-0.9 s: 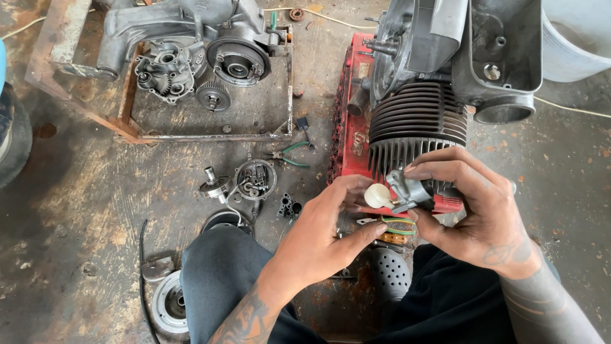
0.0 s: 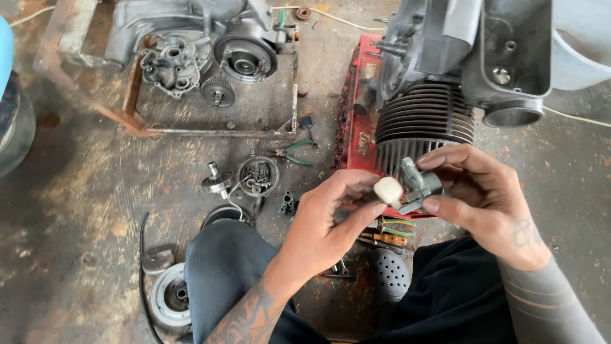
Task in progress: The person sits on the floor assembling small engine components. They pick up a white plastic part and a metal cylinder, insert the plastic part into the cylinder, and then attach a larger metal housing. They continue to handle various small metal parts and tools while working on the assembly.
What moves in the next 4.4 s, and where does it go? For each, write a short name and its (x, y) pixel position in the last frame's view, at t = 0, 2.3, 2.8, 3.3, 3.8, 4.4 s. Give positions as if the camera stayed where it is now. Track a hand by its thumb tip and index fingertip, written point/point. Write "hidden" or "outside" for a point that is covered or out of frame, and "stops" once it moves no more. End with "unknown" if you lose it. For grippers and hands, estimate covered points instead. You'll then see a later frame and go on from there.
carburetor cover with white float: (412, 187) (518, 270) (412, 208) (418, 161) (398, 177) (387, 189)
grey metal carburetor body: (289, 205) (297, 219) (281, 208) (301, 198) (305, 204) (316, 206)
left hand: (382, 211)/(379, 182) (303, 228)/(284, 206) (286, 226)/(266, 184) (276, 238)/(274, 152) (267, 191)/(301, 182) (279, 179)/(321, 175)
right hand: (430, 206)/(423, 166) (506, 248)/(498, 271) (427, 217)/(403, 187) (434, 180)/(396, 128) (400, 221)/(379, 134) (403, 243)/(414, 167)

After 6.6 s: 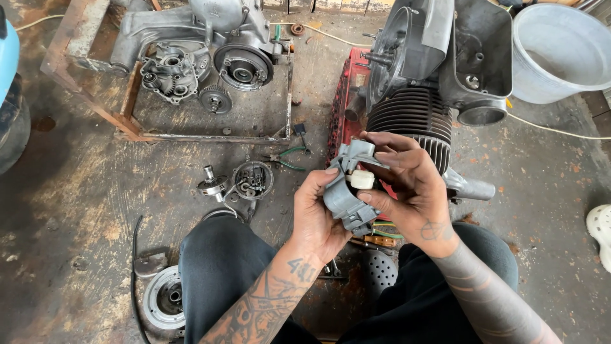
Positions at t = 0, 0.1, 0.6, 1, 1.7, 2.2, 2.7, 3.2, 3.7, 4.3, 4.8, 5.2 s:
carburetor cover with white float: (361, 160) (360, 161) (358, 165) (363, 169) (372, 176) (371, 180) (374, 180) (374, 177) (369, 176) (367, 176) (357, 177) (354, 178)
left hand: (328, 173)/(352, 168) (328, 173)/(352, 168) (325, 172)/(346, 170) (330, 175)/(351, 168) (340, 182)/(356, 174) (346, 191)/(350, 174) (348, 192)/(355, 170) (342, 191)/(350, 166) (340, 191)/(345, 163) (339, 191)/(341, 162) (332, 187)/(339, 166) (320, 174)/(344, 166)
right hand: (362, 200)/(382, 164) (363, 202)/(382, 165) (360, 207)/(379, 175) (374, 204)/(383, 175) (386, 176)/(370, 156) (382, 181)/(370, 163) (385, 182)/(374, 163) (380, 183)/(376, 163) (374, 187)/(374, 166) (369, 191)/(371, 168) (364, 192)/(358, 168) (365, 222)/(347, 158)

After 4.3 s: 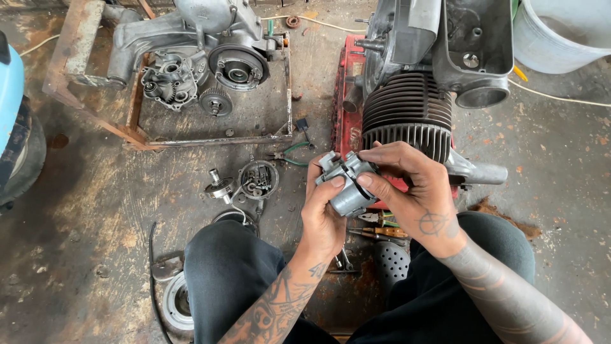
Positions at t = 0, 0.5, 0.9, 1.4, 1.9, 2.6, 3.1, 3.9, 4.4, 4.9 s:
carburetor cover with white float: (359, 169) (349, 171) (348, 172) (332, 178) (334, 185) (222, 192) (131, 171) (149, 168) (179, 173) (184, 170)
grey metal carburetor body: (344, 191) (340, 192) (336, 190) (336, 193) (351, 193) (244, 203) (161, 172) (169, 167) (194, 169) (200, 165)
left hand: (334, 186)/(336, 156) (328, 183)/(335, 161) (314, 170)/(339, 160) (307, 167)/(334, 165) (316, 174)/(342, 148) (227, 196)/(240, 183) (121, 176)/(146, 156) (147, 163)/(162, 161) (179, 166)/(179, 173) (185, 164)/(181, 171)
right hand: (362, 184)/(363, 160) (357, 185)/(349, 161) (361, 216)/(337, 153) (334, 221)/(326, 159) (342, 211)/(330, 176) (318, 219)/(316, 202) (232, 290)/(240, 294) (292, 207)/(295, 201) (277, 177)/(277, 174) (280, 164)/(277, 160)

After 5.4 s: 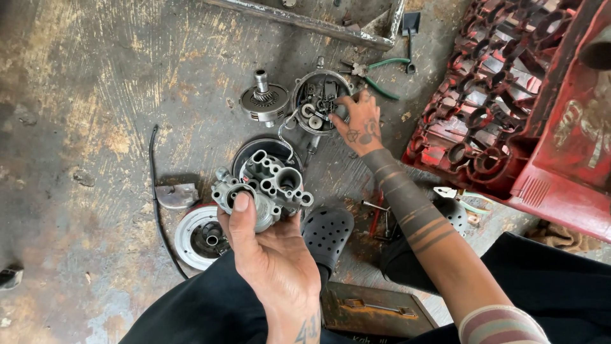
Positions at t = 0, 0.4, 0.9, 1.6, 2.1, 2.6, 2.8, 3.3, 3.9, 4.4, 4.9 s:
carburetor cover with white float: (238, 198) (241, 199) (249, 200) (247, 202) (273, 205) (362, 262) (346, 290) (232, 223) (254, 200) stops
grey metal carburetor body: (270, 188) (274, 187) (278, 190) (280, 193) (306, 203) (392, 268) (376, 291) (270, 218) (281, 193) (291, 198) (290, 197)
small metal screw: hidden hidden hidden (342, 99) (373, 155) outside outside hidden hidden hidden hidden
left hand: (244, 207)/(235, 186) (246, 206)/(244, 189) (253, 207)/(247, 188) (248, 210)/(256, 188) (286, 220)/(276, 182) (378, 293)/(347, 213) (368, 322)/(335, 237) (244, 225)/(220, 199) (263, 210)/(246, 185) (268, 211)/(254, 187) (265, 211)/(253, 189)
right hand: (332, 115)/(337, 103) (320, 104)/(322, 97) (320, 106)/(325, 101) (345, 103)/(342, 92) (374, 161)/(396, 120) (497, 335)/outside outside (340, 136)/(342, 127) (333, 100)/(329, 95) (329, 120)/(340, 122) (354, 117)/(359, 115)

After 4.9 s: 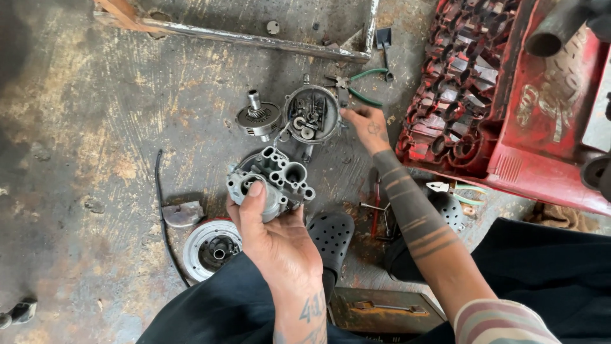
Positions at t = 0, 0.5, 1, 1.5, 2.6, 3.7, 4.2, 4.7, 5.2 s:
carburetor cover with white float: (251, 187) (252, 182) (259, 175) stops
grey metal carburetor body: (280, 181) (284, 175) (290, 169) stops
left hand: (257, 193)/(247, 177) (252, 187)/(256, 172) (261, 182)/(266, 168) stops
right hand: (343, 114)/(348, 112) (352, 132)/(362, 132) (331, 115)/(331, 108) (336, 110)/(336, 110) (318, 104)/(319, 101) (329, 113)/(335, 104) (329, 113)/(328, 96) (336, 108)/(335, 102) (342, 109)/(340, 104)

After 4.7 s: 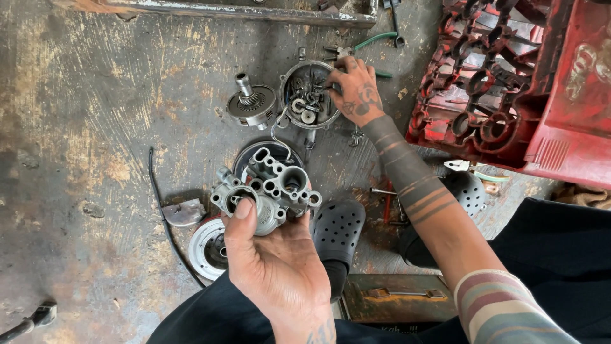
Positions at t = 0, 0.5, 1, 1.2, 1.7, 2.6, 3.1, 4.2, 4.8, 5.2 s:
carburetor cover with white float: (240, 201) (240, 202) (239, 203) (240, 203) (241, 206) (241, 206) (250, 206) (261, 202) (258, 236) (313, 293)
grey metal carburetor body: (277, 187) (277, 188) (276, 188) (277, 188) (278, 192) (280, 191) (284, 195) (291, 196) (291, 235) (349, 295)
small metal screw: hidden hidden hidden hidden hidden hidden hidden (320, 92) (405, 167) (533, 326)
left hand: (243, 213)/(248, 187) (243, 211)/(248, 185) (242, 212)/(249, 187) (242, 214)/(249, 188) (244, 216)/(249, 191) (245, 216)/(252, 190) (256, 217)/(250, 194) (268, 217)/(255, 183) (282, 250)/(240, 214) (344, 317)/(304, 249)
right hand: (332, 92)/(330, 85) (338, 92)/(335, 87) (336, 94)/(338, 90) (337, 93)/(337, 89) (335, 88)/(331, 82) (324, 103)/(326, 95) (325, 99)/(328, 94) (323, 99)/(323, 92) (428, 170)/(420, 148) (561, 333)/(544, 311)

